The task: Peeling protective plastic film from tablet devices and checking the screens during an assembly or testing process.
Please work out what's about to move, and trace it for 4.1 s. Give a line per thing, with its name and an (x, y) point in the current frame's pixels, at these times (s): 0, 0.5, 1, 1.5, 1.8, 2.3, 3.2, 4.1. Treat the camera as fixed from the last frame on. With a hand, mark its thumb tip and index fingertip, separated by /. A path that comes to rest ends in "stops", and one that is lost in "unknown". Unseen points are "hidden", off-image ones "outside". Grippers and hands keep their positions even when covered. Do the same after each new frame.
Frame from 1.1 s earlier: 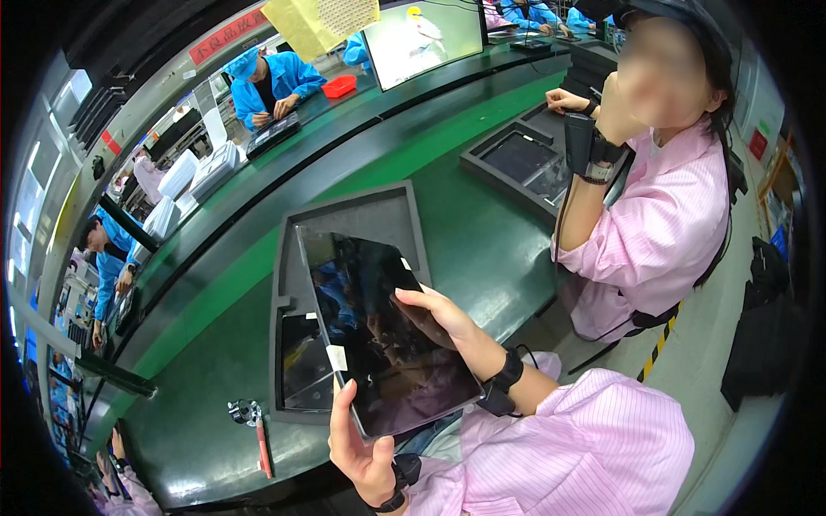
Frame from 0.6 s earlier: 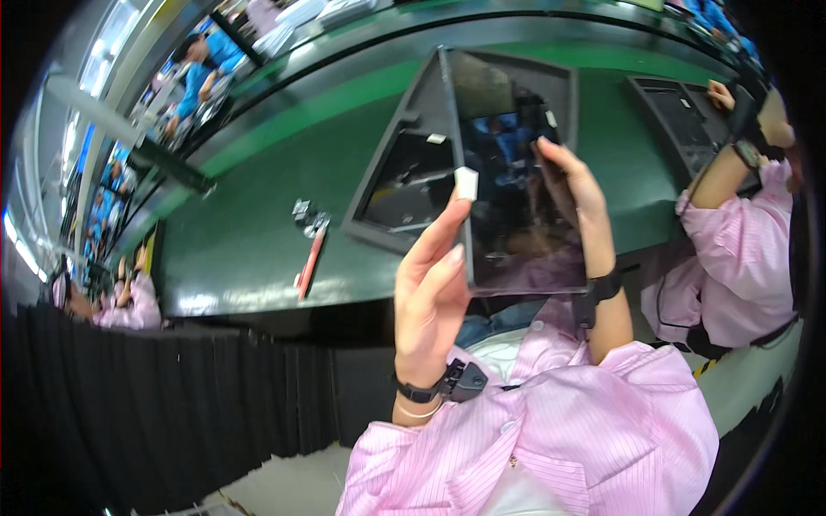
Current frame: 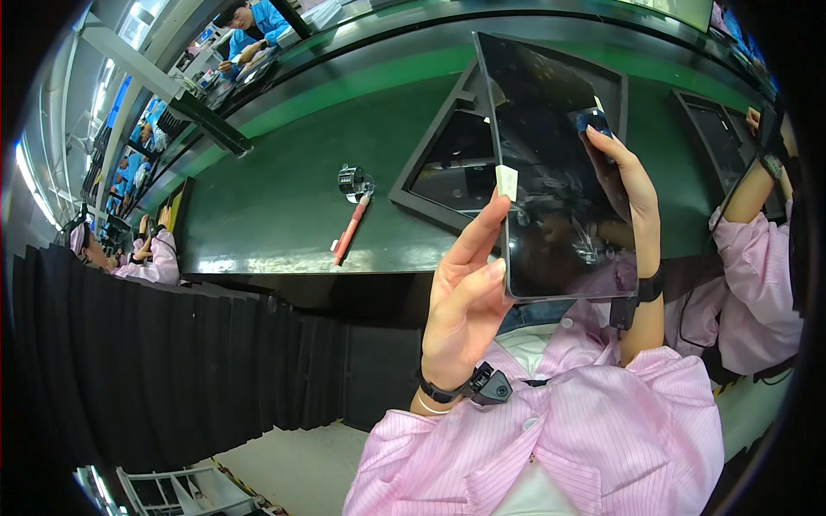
black tablet: (561, 174) (561, 188) (558, 188) (561, 237) (555, 238) (543, 244) (717, 238) (682, 223)
clear protective film with white label: hidden hidden hidden hidden hidden hidden (606, 246) (587, 199)
left hand: (496, 271)/(491, 197) (478, 327)/(515, 268) (480, 353)/(516, 297) (495, 277)/(511, 242) (481, 237)/(483, 270) (395, 127)/(416, 184) (507, 196)/(527, 253) (453, 111)/(476, 199)
right hand: (596, 131)/(587, 123) (608, 131)/(594, 112) (610, 138)/(596, 117) (623, 187)/(597, 156) (617, 195)/(601, 155) (601, 214)/(590, 150) (647, 80)/(671, 167) (594, 67)/(607, 112)

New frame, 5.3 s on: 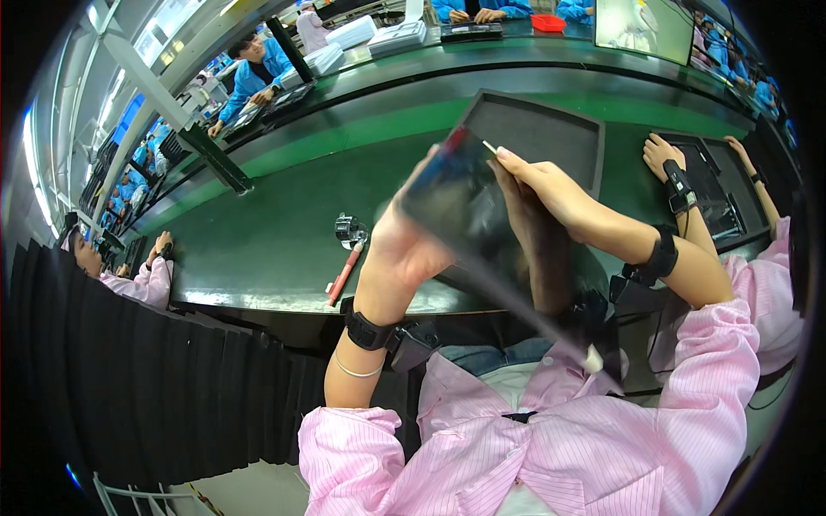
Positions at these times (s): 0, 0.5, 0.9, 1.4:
black tablet: (510, 252) (491, 252) (445, 191) (406, 228)
left hand: (426, 159)/(477, 161) (407, 184)/(448, 204) (226, 201)/(313, 187) (210, 214)/(265, 202)
right hand: (503, 156)/(513, 201) (514, 208)/(555, 178) (423, 217)/(408, 177) (555, 272)/(548, 239)

